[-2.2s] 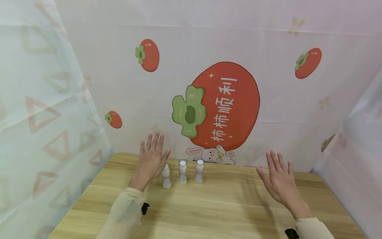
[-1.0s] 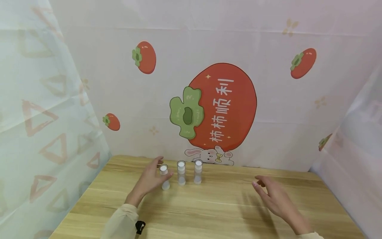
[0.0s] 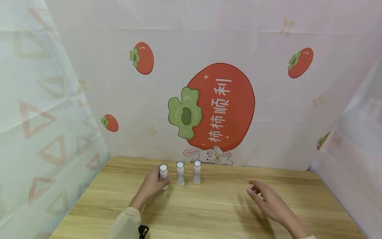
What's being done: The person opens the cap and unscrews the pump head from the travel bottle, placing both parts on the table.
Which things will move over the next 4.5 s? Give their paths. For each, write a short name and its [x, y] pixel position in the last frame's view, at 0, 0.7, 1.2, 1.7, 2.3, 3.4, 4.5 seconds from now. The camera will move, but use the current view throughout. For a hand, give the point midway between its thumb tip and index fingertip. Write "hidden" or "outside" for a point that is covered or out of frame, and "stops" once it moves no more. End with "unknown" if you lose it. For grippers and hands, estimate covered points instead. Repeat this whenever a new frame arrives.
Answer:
clear travel bottle: [165, 185] [182, 180] [202, 193] [206, 194] [210, 194] [213, 195] [202, 191]
clear plastic cap: [163, 169] [192, 172] [218, 187] [222, 192] [227, 192] [230, 192] [249, 189]
white pump head: [164, 171] [189, 175] [213, 189] [218, 192] [222, 192] [224, 192] [214, 187]
left hand: [165, 177] [187, 184] [207, 198] [211, 199] [215, 200] [218, 199] [207, 193]
right hand: [245, 186] [231, 189] [216, 192] [212, 194] [213, 195] [217, 196] [236, 188]

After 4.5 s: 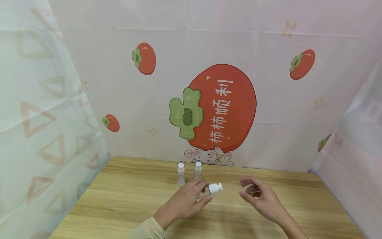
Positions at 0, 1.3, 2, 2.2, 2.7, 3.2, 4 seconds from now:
clear plastic cap: [250, 191] [276, 198] [279, 200] [280, 200] [283, 199] stops
left hand: [208, 194] [205, 187] [206, 187] [206, 188] [206, 189] [208, 192] [210, 195]
right hand: [237, 189] [271, 200] [277, 201] [277, 201] [276, 195] [266, 188] [232, 195]

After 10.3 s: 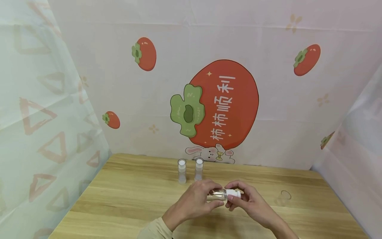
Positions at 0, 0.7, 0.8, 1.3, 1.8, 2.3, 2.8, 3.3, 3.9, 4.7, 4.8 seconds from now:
clear travel bottle: [217, 195] [217, 195] [217, 195] [217, 195] [217, 194] [218, 195] [217, 194] [217, 195] [217, 193] [209, 192] [207, 192]
left hand: [221, 198] [222, 199] [222, 199] [221, 199] [221, 199] [222, 198] [221, 198] [222, 198] [220, 197] [211, 196] [209, 196]
right hand: [224, 195] [226, 193] [225, 193] [225, 193] [225, 196] [226, 192] [225, 194] [227, 193] [228, 194] [231, 194] [232, 194]

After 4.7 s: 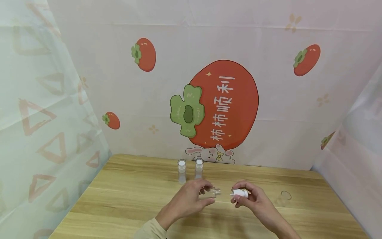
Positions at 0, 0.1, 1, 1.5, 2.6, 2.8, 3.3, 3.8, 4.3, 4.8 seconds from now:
clear travel bottle: [209, 193] [207, 192] [182, 183] [169, 177] [154, 179] [153, 180] stops
white pump head: [240, 194] [240, 194] [244, 195] [243, 196] [245, 196] [246, 197] [246, 198] [247, 198] stops
left hand: [211, 197] [209, 196] [186, 183] [171, 176] [152, 176] [151, 176] [149, 177] [149, 177] [149, 171] [155, 168]
right hand: [231, 195] [232, 195] [235, 195] [235, 197] [237, 197] [237, 197] [238, 199] stops

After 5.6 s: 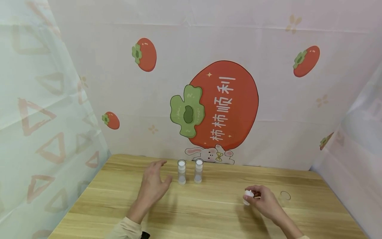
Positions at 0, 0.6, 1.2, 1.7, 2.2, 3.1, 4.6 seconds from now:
white pump head: [248, 197] [256, 189] [259, 191] [262, 190] stops
left hand: [165, 170] [173, 174] [174, 174] unknown
right hand: [242, 195] [250, 189] [254, 191] [258, 189] [257, 187] [249, 188] [238, 198]

